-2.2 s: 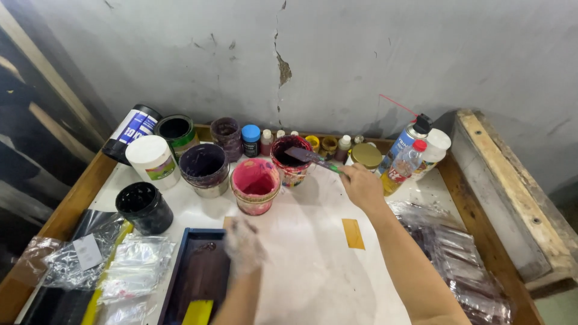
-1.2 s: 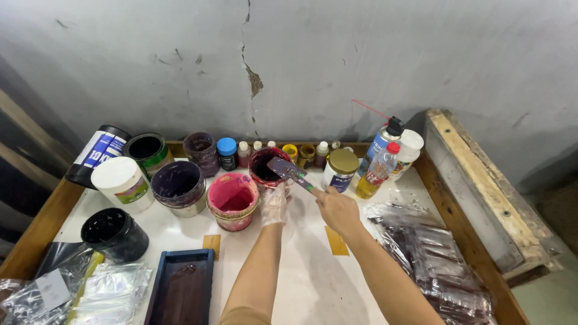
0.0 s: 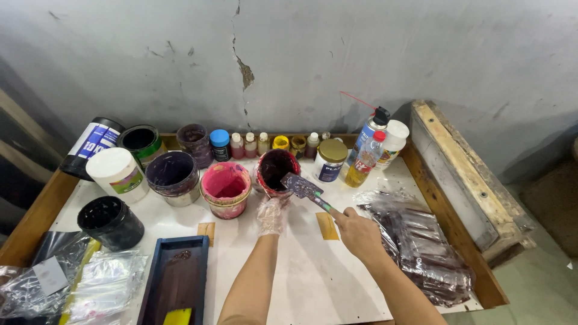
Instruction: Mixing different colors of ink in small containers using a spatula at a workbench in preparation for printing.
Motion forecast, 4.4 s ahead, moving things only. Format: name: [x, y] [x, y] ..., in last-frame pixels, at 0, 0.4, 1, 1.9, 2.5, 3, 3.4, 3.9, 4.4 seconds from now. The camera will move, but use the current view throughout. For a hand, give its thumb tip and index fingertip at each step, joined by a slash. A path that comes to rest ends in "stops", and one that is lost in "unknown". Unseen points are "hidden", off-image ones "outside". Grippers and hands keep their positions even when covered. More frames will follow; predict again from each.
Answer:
green ink-stained spatula: [313, 196] [321, 204] [324, 193] [309, 195] [321, 202] [326, 203] [323, 189] [302, 186] [302, 188]
left hand: [282, 198]/[278, 190] [287, 202]/[286, 195] [278, 196]/[274, 187] [279, 198]/[266, 191] [284, 197]/[274, 187] [288, 195]/[274, 188] [267, 195]/[274, 187] [274, 197]/[273, 188] [286, 191]/[275, 186]
right hand: [339, 222]/[331, 211] [347, 230]/[342, 221] [356, 216]/[349, 209] [337, 214]/[329, 206] [351, 220]/[345, 213] [360, 221]/[352, 213] [351, 210]/[343, 201] [338, 210]/[325, 199] [322, 216]/[318, 205]

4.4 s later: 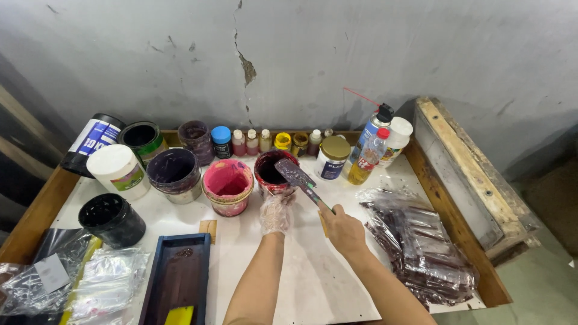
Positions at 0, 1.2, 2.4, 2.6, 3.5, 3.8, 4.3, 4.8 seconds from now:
green ink-stained spatula: [306, 188] [332, 183] [311, 188] [315, 195] [318, 179] [294, 174] [296, 179] [305, 192]
left hand: [289, 190]/[278, 185] [285, 193]/[276, 183] [297, 186]/[293, 185] [297, 184]/[292, 185] [291, 195]/[286, 191] [294, 192]/[291, 190] [293, 188]/[289, 188] [282, 192]/[284, 185]
right hand: [326, 215]/[322, 205] [356, 209]/[352, 199] [336, 210]/[330, 202] [341, 218]/[336, 209] [331, 193]/[328, 185] [313, 195]/[310, 186] [315, 203]/[312, 195] [326, 220]/[323, 211]

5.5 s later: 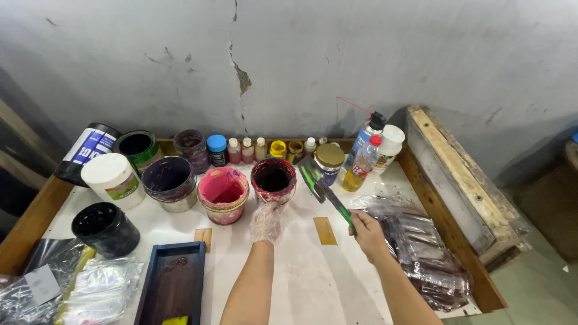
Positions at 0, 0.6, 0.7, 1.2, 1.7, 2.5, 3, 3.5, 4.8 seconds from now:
green ink-stained spatula: [327, 194] [298, 180] [298, 180] [310, 198] [329, 205] [307, 198] [328, 194] [295, 187] [300, 192]
left hand: [278, 198]/[273, 188] [281, 192]/[280, 189] [283, 191]/[281, 189] [287, 191]/[286, 191] [277, 202]/[271, 188] [293, 191]/[288, 189] [284, 199]/[273, 185] [289, 190]/[279, 182] [282, 190]/[276, 184]
right hand: [354, 216]/[346, 212] [315, 199]/[311, 191] [315, 200]/[311, 192] [327, 219]/[324, 211] [353, 230]/[349, 224] [327, 226]/[325, 217] [351, 224]/[350, 206] [324, 206]/[314, 196] [330, 212]/[320, 203]

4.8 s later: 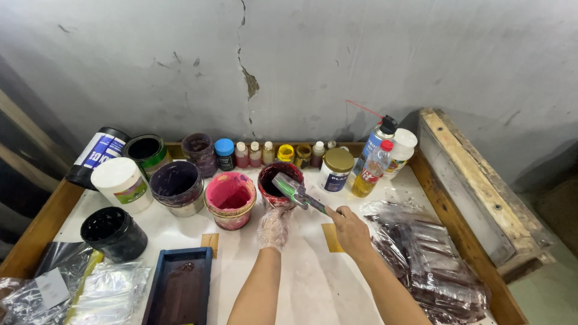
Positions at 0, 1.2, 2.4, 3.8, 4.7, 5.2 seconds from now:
green ink-stained spatula: [307, 200] [318, 192] [349, 201] [333, 214] [310, 191] [309, 191]
red-stained tub of dark ink: [281, 188] [280, 187] [282, 191] [301, 199] [284, 190] [285, 190]
left hand: [289, 197]/[282, 191] [291, 198]/[283, 191] [272, 205]/[293, 198] [303, 226]/[302, 221] [293, 212]/[295, 205] [297, 210]/[297, 206]
right hand: [337, 220]/[327, 211] [334, 217]/[330, 205] [374, 226]/[373, 216] [361, 223]/[355, 221] [338, 219]/[332, 210] [333, 212]/[328, 206]

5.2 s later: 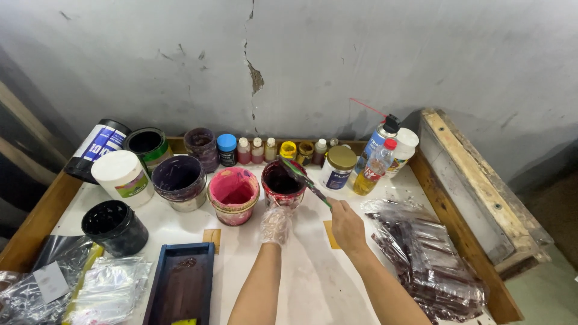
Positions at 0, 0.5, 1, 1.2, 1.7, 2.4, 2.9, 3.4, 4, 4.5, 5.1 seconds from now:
green ink-stained spatula: [311, 185] [307, 181] [306, 185] [306, 181] [305, 188] [311, 192] [318, 200] [355, 206] [318, 178] [320, 182] [346, 195]
left hand: [296, 205]/[295, 201] [277, 189]/[291, 185] [293, 206]/[291, 198] [276, 206]/[283, 193] [267, 193]/[280, 186] [289, 199]/[280, 188] [289, 198]/[282, 191] [285, 201]/[279, 192] [290, 204]/[287, 197] [287, 200]/[281, 194] [286, 200]/[283, 195]
right hand: [334, 207]/[329, 200] [331, 203]/[326, 197] [331, 206]/[325, 200] [331, 204]/[326, 198] [329, 208]/[322, 202] [339, 209]/[333, 202] [351, 219]/[341, 212] [376, 222]/[366, 211] [338, 196]/[335, 188] [338, 201]/[336, 196] [369, 219]/[367, 208]

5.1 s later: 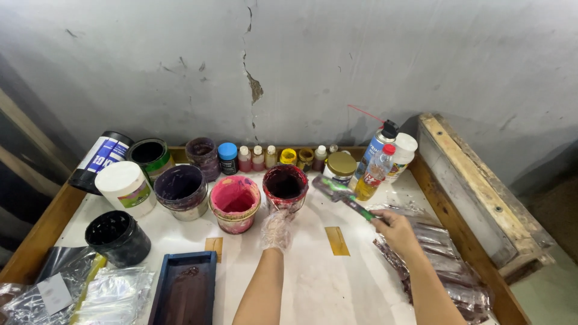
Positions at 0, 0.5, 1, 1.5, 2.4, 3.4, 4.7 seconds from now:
green ink-stained spatula: [348, 200] [318, 190] [320, 192] [354, 205] [317, 192] [319, 199] [324, 195]
right hand: [371, 223]/[369, 213] [342, 206]/[341, 201] [341, 209]/[340, 207] [372, 222]/[369, 218] [332, 210]/[328, 209] [345, 222]/[340, 212] [343, 223]/[340, 211]

